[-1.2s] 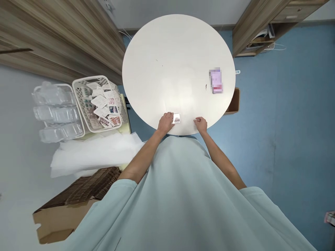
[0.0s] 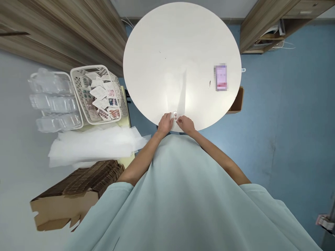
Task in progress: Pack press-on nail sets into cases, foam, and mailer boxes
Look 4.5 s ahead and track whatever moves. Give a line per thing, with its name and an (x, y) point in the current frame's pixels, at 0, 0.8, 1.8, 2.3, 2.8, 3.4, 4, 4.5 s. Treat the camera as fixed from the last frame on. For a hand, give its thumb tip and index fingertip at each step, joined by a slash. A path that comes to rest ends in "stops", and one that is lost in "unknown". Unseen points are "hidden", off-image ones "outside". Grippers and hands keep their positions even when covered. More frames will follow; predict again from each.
white foam wrap sheet: (177, 100) (176, 99) (175, 99) (176, 100) (173, 102) stops
left hand: (172, 119)/(173, 114) (170, 117)/(171, 118) (172, 117)/(174, 113) (177, 128)/(178, 116) (175, 128)/(179, 120) (174, 120)/(171, 115) (170, 114)/(163, 109) (173, 119)/(174, 111)
right hand: (177, 121)/(178, 123) (178, 119)/(180, 120) (179, 117)/(181, 117) (180, 117)/(181, 119) (186, 120)/(180, 115) (180, 116)/(180, 115) (179, 111)/(179, 110) (177, 118)/(173, 111)

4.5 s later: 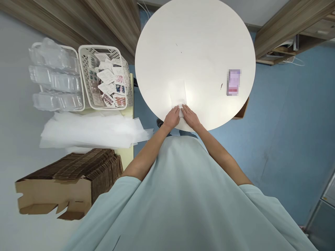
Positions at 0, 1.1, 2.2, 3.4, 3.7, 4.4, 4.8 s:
white foam wrap sheet: (178, 100) (180, 104) (180, 112) (175, 118) (164, 112) stops
left hand: (178, 116)/(180, 108) (176, 111)/(174, 105) (178, 117)/(177, 114) (172, 119)/(170, 118) (158, 118)/(160, 114) (147, 135)/(148, 125) (115, 169)/(109, 160)
right hand: (183, 116)/(179, 108) (184, 108)/(184, 103) (182, 118)/(181, 114) (177, 121)/(179, 120) (167, 115)/(169, 114) (172, 119)/(174, 120) (145, 140)/(148, 138)

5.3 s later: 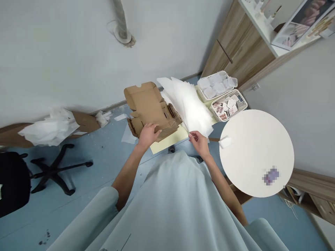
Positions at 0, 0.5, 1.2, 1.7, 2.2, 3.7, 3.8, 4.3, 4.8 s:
brown cardboard mailer box: (149, 108) (148, 107) (164, 100) (270, 139) (254, 156) (245, 156) stops
left hand: (160, 130)/(160, 126) (159, 125)/(160, 127) (169, 123)/(175, 114) (255, 156)/(262, 157) (241, 163)/(239, 166) (230, 154)/(234, 150) (231, 153)/(233, 151) (230, 149)/(229, 148) (235, 155)/(234, 152)
right hand: (190, 134)/(189, 134) (165, 133)/(164, 126) (206, 119)/(198, 118) (282, 159)/(276, 160) (255, 173)/(252, 173) (235, 166)/(247, 159) stops

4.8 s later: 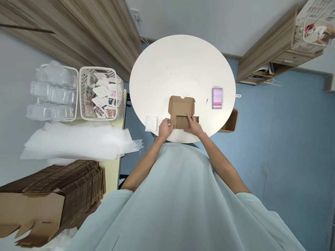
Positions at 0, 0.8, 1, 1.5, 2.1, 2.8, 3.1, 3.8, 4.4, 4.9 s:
white foam wrap sheet: (151, 123) (151, 123) (151, 123) (151, 123) (151, 123) (154, 122) (162, 121) (182, 123) stops
left hand: (172, 124)/(171, 121) (170, 125)/(172, 123) (170, 124)/(172, 124) (170, 124)/(172, 123) (172, 127)/(172, 126) (156, 126)/(149, 124) (160, 127)/(158, 122) (177, 124)/(174, 114) (172, 120)/(171, 112) (173, 108)/(166, 99)
right hand: (184, 130)/(187, 112) (185, 127)/(189, 114) (197, 123)/(199, 120) (189, 123)/(191, 123) (193, 123)/(192, 125) (196, 126)/(195, 128) (191, 124)/(190, 124) (187, 123)/(189, 126) (192, 118)/(191, 118) (190, 108)/(195, 102)

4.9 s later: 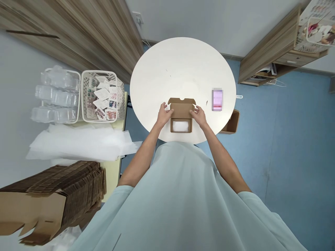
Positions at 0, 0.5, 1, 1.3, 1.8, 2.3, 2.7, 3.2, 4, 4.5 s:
brown cardboard mailer box: (182, 116) (182, 120) (183, 122) (182, 125) (182, 125) (182, 124) (181, 125) (181, 129) (182, 130) (185, 137)
left hand: (172, 110)/(165, 101) (174, 120)/(169, 108) (171, 131)/(172, 123) (172, 135)/(174, 130) (171, 135)/(173, 131) (172, 134)/(173, 130) (172, 131)/(172, 129) (171, 130)/(170, 125) (172, 132)/(172, 127) (174, 139)/(175, 138)
right hand: (190, 110)/(195, 104) (190, 121)/(194, 109) (194, 131)/(194, 124) (193, 134)/(191, 130) (192, 133)/(191, 131) (192, 132)/(191, 129) (190, 128)/(190, 127) (192, 129)/(192, 125) (193, 129)/(192, 125) (196, 137)/(194, 133)

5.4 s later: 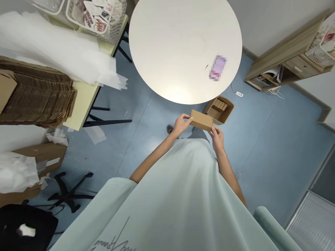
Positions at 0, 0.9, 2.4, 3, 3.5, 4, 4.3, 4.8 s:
brown cardboard mailer box: (202, 121) (248, 116) (231, 107) (230, 106) (229, 108) (229, 108) hidden hidden
right hand: (213, 126)/(212, 127) (258, 119)/(254, 122) (230, 107)/(229, 109) (227, 108)/(226, 108) (244, 109)/(243, 109) (262, 107)/(262, 107) (257, 99)/(256, 99) (199, 94)/(200, 95)

